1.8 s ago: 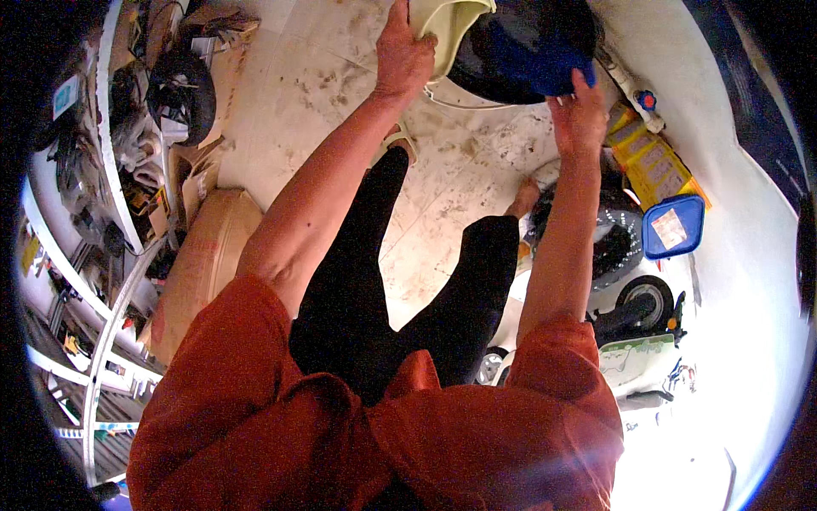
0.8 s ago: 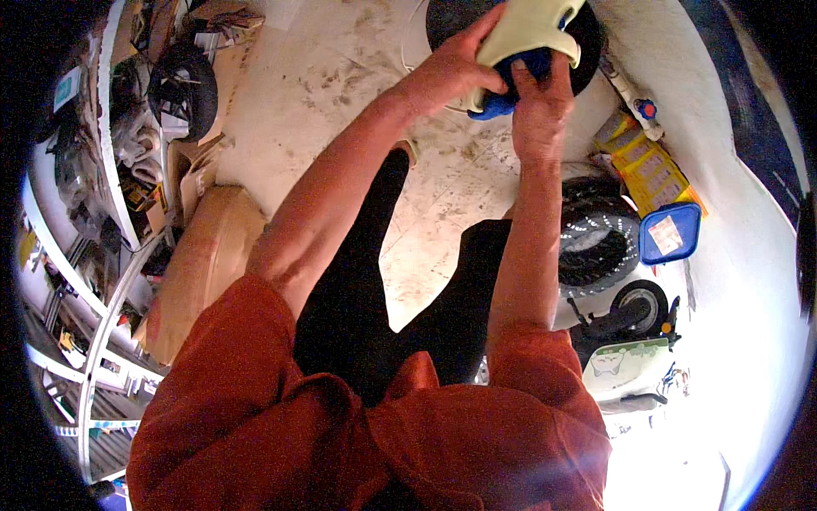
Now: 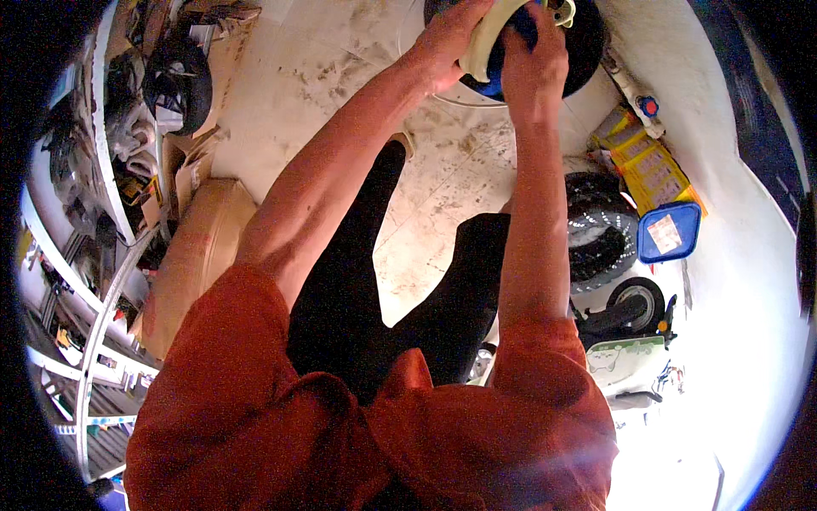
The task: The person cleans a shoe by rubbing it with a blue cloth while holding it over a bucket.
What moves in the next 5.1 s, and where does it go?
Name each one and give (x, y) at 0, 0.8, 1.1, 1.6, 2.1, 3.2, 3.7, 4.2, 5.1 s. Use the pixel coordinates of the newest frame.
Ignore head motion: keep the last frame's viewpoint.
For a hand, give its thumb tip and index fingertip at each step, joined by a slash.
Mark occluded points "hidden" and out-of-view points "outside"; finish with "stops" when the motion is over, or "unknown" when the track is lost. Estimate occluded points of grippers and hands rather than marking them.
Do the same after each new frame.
pale yellow clog shoe: (492, 32) (516, 8) outside (490, 93) (453, 99) (413, 72) (359, 96) (421, 93) (427, 86)
blue cloth: (508, 54) (569, 73) (605, 81) (543, 66) (530, 32) (543, 80) (557, 85) (524, 59) (504, 56)
left hand: outside/(509, 6) (498, 1)/outside outside (480, 117)/(475, 77) (413, 117)/(440, 92) (327, 68)/(403, 82) (330, 32)/(429, 33) (466, 62)/(495, 68) (484, 22)/(518, 41)
right hand: (509, 27)/(524, 2) (583, 78)/(598, 52) (637, 94)/(667, 81) (542, 32)/(548, 12) (520, 14)/outside (539, 57)/(548, 37) (536, 99)/(557, 67) (522, 18)/(520, 10) (509, 24)/(523, 3)

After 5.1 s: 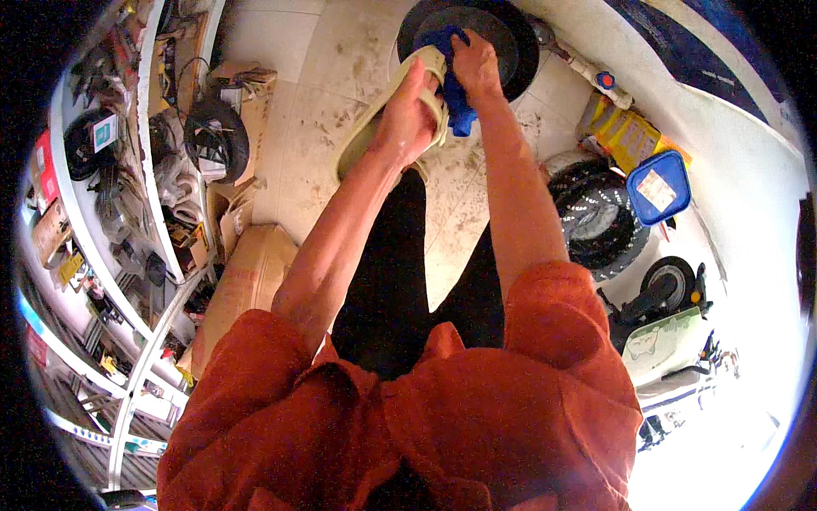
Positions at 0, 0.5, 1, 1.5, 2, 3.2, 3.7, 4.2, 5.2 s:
pale yellow clog shoe: (393, 109) (375, 114) (392, 93) (377, 117) (368, 124) (390, 125) (394, 105) (415, 97) (405, 97)
blue cloth: (449, 77) (441, 85) (440, 77) (435, 56) (429, 54) (450, 82) (502, 96) (530, 34) (463, 70)
left hand: (410, 60)/(444, 63) (406, 69)/(427, 76) (339, 70)/(397, 57) (389, 59)/(432, 61) (419, 86)/(437, 105) (443, 134)/(446, 134) (372, 104)/(400, 89) (371, 112)/(392, 96) (429, 89)/(436, 86)
right hand: (445, 53)/(451, 34) (438, 62)/(434, 45) (451, 73)/(455, 58) (425, 76)/(424, 53) (426, 73)/(418, 59) (445, 56)/(450, 45) (533, 84)/(517, 76) (497, 45)/(501, 31) (468, 83)/(466, 74)

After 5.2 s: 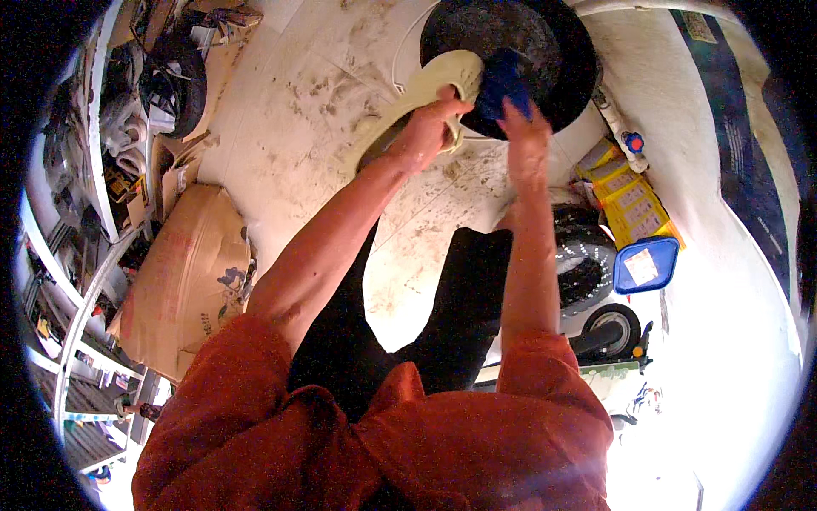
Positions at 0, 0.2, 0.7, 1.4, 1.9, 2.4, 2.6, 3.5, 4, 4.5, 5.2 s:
pale yellow clog shoe: (424, 97) (431, 110) (424, 105) (434, 122) (459, 113) (461, 105) (445, 103) (438, 133) (418, 187) (411, 144) (444, 179)
blue cloth: (503, 84) (497, 66) (492, 50) (502, 106) (510, 104) (519, 102) (481, 57) (511, 75) (514, 85) stops
left hand: (460, 99)/(468, 96) (482, 103)/(483, 111) (487, 127)/(484, 132) (486, 146)/(468, 152) (462, 124)/(488, 108) (438, 86)/(472, 82) (469, 86)/(489, 84) (389, 131)/(429, 128) (383, 157)/(435, 159) (357, 159)/(406, 154) (440, 177)/(449, 183)
right hand: (504, 104)/(504, 90) (499, 83)/(516, 60) (481, 68)/(497, 51) (497, 58)/(508, 65) (491, 74)/(486, 72) (527, 92)/(517, 86) (492, 63)/(509, 55) (511, 88)/(515, 76) (508, 98)/(523, 86) (510, 103)/(521, 90) (509, 96)/(528, 95)

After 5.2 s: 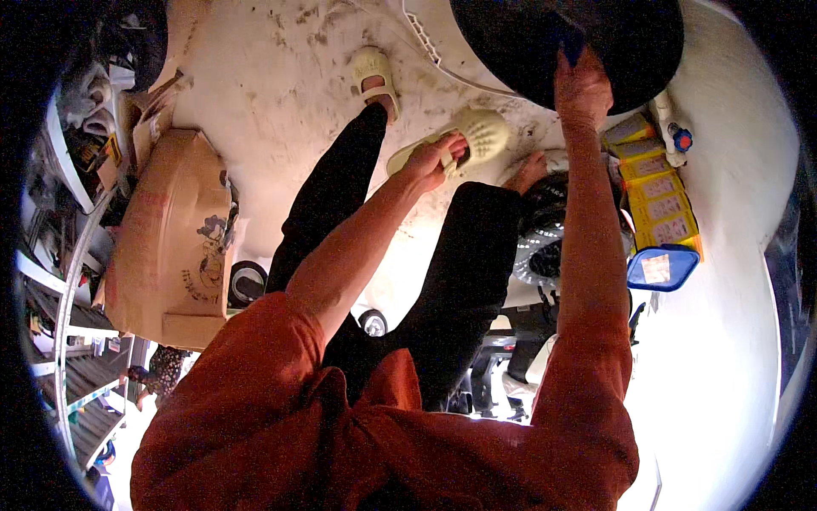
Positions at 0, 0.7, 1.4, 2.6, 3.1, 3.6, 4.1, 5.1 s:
pale yellow clog shoe: (460, 141) (440, 77) stops
pale yellow clog shoe: (374, 77) (374, 77) (374, 77) (374, 77) (374, 77) (374, 77) (374, 77) (325, 35)
blue cloth: (569, 45) (576, 51) (580, 60) (559, 49) (552, 50) (551, 44) (581, 69) (589, 61)
left hand: (452, 130)/(462, 137) (376, 118)/(392, 120) (316, 94)/(339, 91) (284, 91)/(295, 88) (285, 95)/(294, 92) (288, 89)/(302, 84) (371, 84)/(378, 90) (234, 46)/(290, 25)
right hand: (558, 51)/(580, 55) (561, 53)/(591, 55) (566, 60)/(592, 57) (548, 59)/(573, 49) (544, 63)/(566, 47) (545, 63)/(569, 49) (563, 69)/(592, 64) (610, 71)/(624, 58)

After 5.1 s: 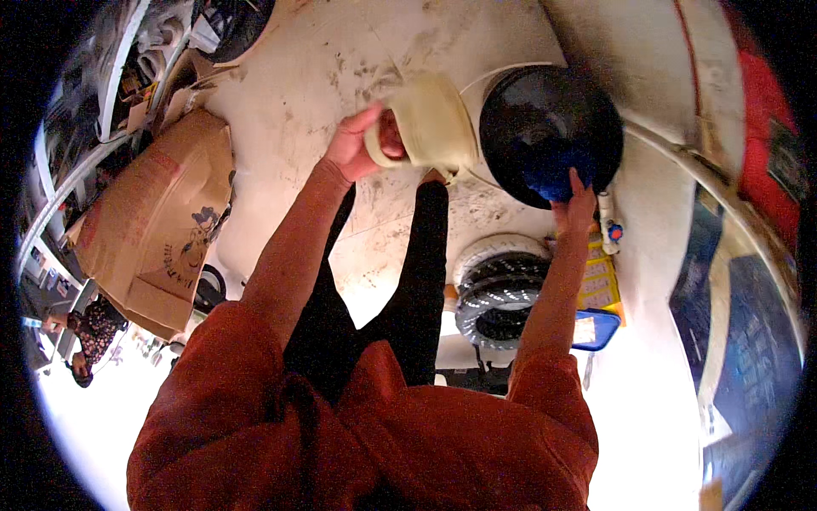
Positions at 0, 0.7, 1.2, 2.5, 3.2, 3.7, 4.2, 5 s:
pale yellow clog shoe: (428, 124) (517, 177) (504, 175) (562, 178) (530, 198) (504, 159) (508, 164) (570, 177)
blue cloth: (554, 171) (624, 200) (601, 194) (627, 205) (610, 155) (630, 157) (639, 170) (641, 175)
left hand: (376, 99)/(410, 106) (579, 161)/(613, 180) (593, 257)/(580, 229) (610, 165)/(606, 173) (600, 175)/(606, 196) (620, 122)/(650, 157) (592, 80)/(618, 135) (580, 96)/(612, 154)
right hand: (566, 180)/(579, 171) (600, 216)/(641, 197) (639, 197)/(646, 182) (662, 216)/(653, 192) (635, 148)/(649, 146) (653, 158)/(662, 141) (678, 157)/(668, 147) (687, 169)/(664, 148)

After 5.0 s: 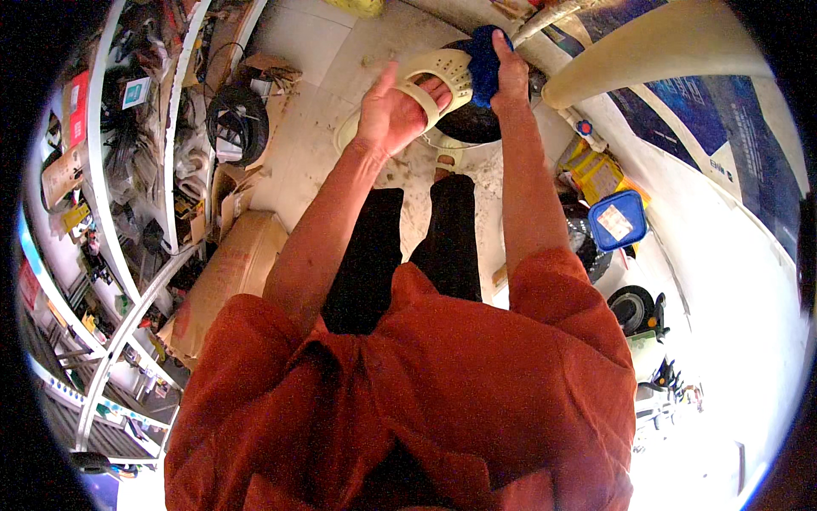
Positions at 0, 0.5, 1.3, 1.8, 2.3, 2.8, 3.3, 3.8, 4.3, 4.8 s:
pale yellow clog shoe: (419, 95) (386, 107) (429, 94) (439, 116) (426, 129) (430, 108) stops
blue cloth: (485, 64) (443, 52) (501, 68) (483, 72) (459, 64) (496, 74) (472, 56) (479, 50) (470, 56) (487, 52)
left hand: (384, 65)/(436, 70) (411, 56)/(447, 62) (403, 53)/(441, 56) (430, 88)/(453, 86) (431, 78)/(449, 75) (397, 69)/(428, 68) (406, 70)/(429, 66) (410, 78)/(429, 75) (404, 83)/(421, 85) (392, 90)/(419, 88)
right hand: (497, 36)/(491, 39) (425, 68)/(461, 43) (513, 50)/(509, 45) (480, 45)/(497, 40) (457, 53)/(470, 38) (517, 57)/(503, 50) (475, 44)/(489, 36) (478, 35)/(499, 31) (473, 33)/(489, 32) (498, 28)/(489, 31)

